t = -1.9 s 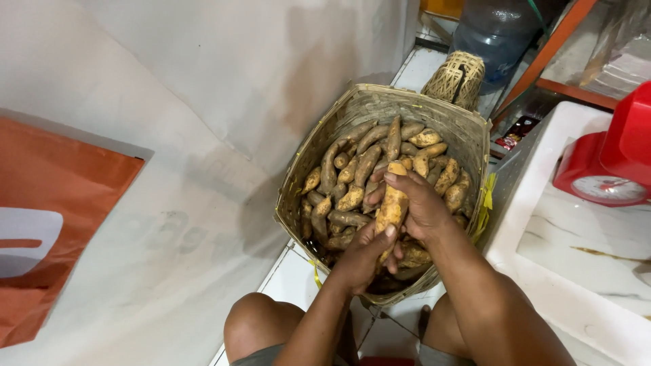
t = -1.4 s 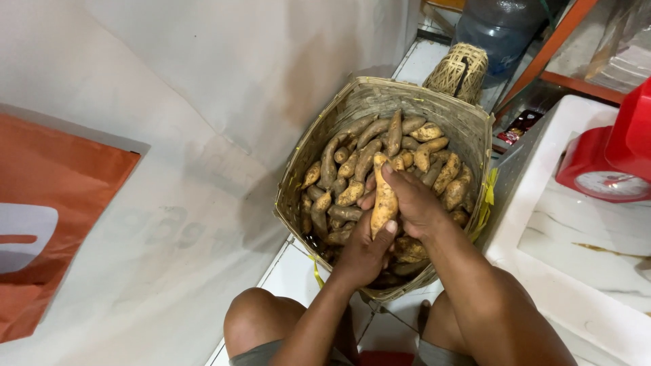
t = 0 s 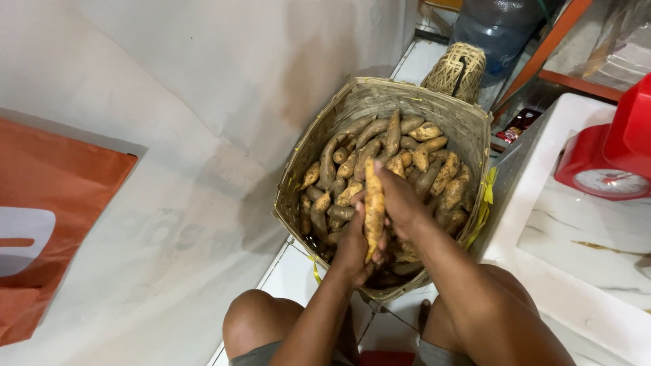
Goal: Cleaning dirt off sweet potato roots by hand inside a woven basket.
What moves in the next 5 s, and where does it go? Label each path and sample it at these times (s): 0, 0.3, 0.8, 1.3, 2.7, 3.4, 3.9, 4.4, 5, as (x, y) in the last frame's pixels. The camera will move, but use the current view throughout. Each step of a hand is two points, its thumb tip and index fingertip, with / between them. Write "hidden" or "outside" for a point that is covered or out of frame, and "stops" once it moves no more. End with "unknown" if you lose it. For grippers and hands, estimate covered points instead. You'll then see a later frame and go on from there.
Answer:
long yellow-orange sweet potato: (373, 208) (385, 207) (374, 200) (389, 225) (386, 215) (391, 204) (389, 207) (391, 202) (386, 196)
left hand: (355, 205)/(384, 225) (374, 212)/(392, 235) (370, 207)/(379, 225) (382, 214)/(405, 233) (410, 252)/(402, 234) (408, 240)/(399, 238) (401, 245)/(398, 239) (405, 248)/(399, 244) (399, 239)/(400, 224)
right hand: (378, 161)/(357, 176) (376, 164)/(368, 180) (360, 179)/(364, 186) (364, 183)/(366, 191) (375, 226)/(351, 198) (377, 188)/(368, 163) (369, 194)/(365, 160) (373, 191)/(365, 160) (367, 188)/(362, 160)

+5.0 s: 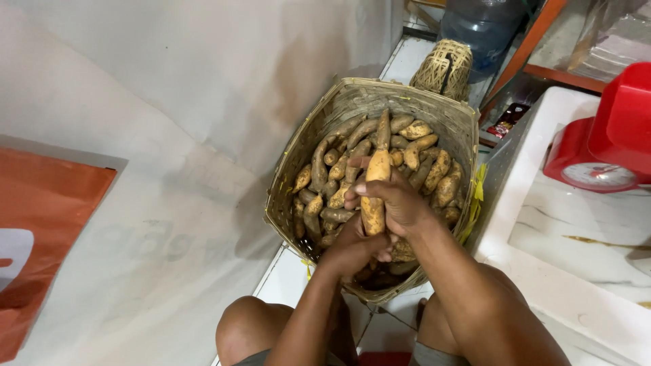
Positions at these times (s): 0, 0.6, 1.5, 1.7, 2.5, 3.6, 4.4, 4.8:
long yellow-orange sweet potato: (374, 197) (368, 199) (348, 194) (374, 212) (348, 187) (362, 209) (363, 207) (378, 209)
left hand: (389, 241)/(390, 225) (384, 222)/(379, 215) (344, 201)/(370, 220) (361, 214)/(383, 240) (335, 177)/(359, 196) (355, 200)/(374, 235) (351, 199)/(376, 228) (370, 208)/(387, 235)
right hand: (354, 190)/(350, 162) (356, 168)/(349, 173) (335, 190)/(346, 163) (373, 160)/(352, 173) (347, 177)/(351, 173) (361, 168)/(351, 172) (363, 167)/(352, 166) (377, 158)/(355, 165)

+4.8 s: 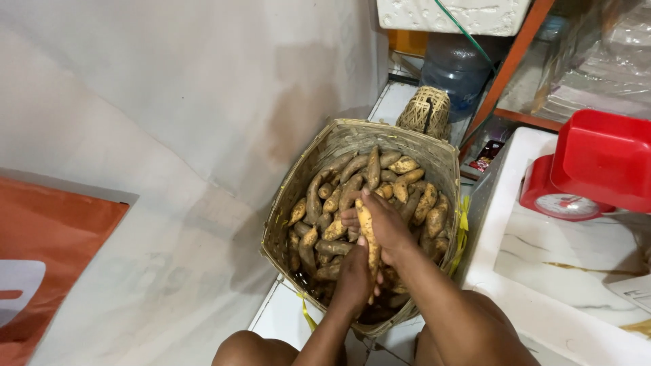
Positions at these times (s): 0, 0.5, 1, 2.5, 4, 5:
long yellow-orange sweet potato: (369, 238) (337, 213) (374, 253) (365, 240) (353, 207) (370, 225)
left hand: (362, 238)/(378, 263) (331, 208)/(339, 208) (360, 244)/(382, 263) (369, 241)/(370, 243) (343, 216)/(344, 206) (371, 237)/(370, 228)
right hand: (366, 191)/(347, 197) (327, 226)/(346, 192) (391, 174)/(348, 183) (366, 189)/(360, 183) (356, 198)/(357, 191) (394, 180)/(361, 183)

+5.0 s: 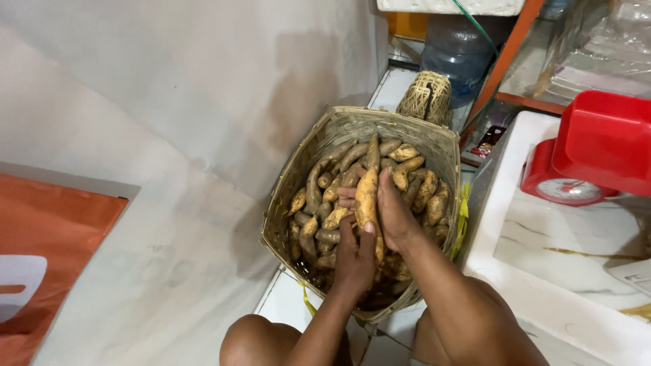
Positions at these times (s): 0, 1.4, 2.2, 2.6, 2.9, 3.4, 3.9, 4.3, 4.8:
long yellow-orange sweet potato: (368, 211) (356, 203) (363, 201) (364, 188) (348, 189) (336, 190) (329, 201) (320, 194) (330, 190)
left hand: (369, 224)/(368, 215) (366, 218)/(359, 204) (373, 223)/(372, 218) (330, 203)/(336, 205) (362, 194)/(338, 174) (350, 184)/(321, 167) (328, 179)/(324, 173) (310, 156)/(306, 165) (335, 160)/(330, 164)
right hand: (392, 166)/(359, 170) (356, 177)/(338, 207) (371, 169)/(347, 197) (351, 201)/(354, 180) (353, 204)/(348, 189) (343, 218)/(343, 199) (343, 232)/(336, 220) (341, 222)/(339, 202) (333, 228)/(343, 204)

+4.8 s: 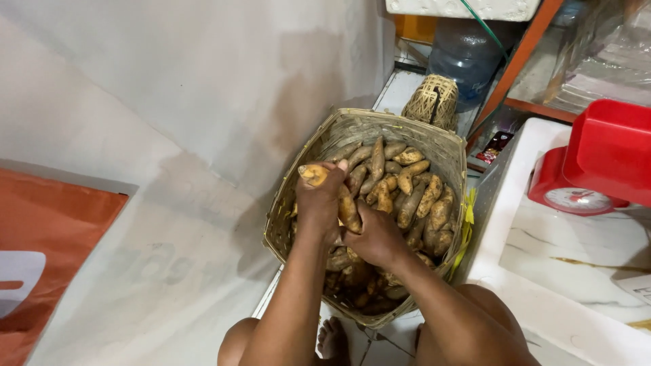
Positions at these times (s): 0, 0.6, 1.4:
long yellow-orange sweet potato: (337, 195) (344, 196) (349, 202)
left hand: (343, 165)/(338, 169) (358, 174)/(347, 177) (370, 182)/(363, 187)
right hand: (338, 234)/(348, 209) (337, 231)/(342, 215) (334, 232)/(341, 236)

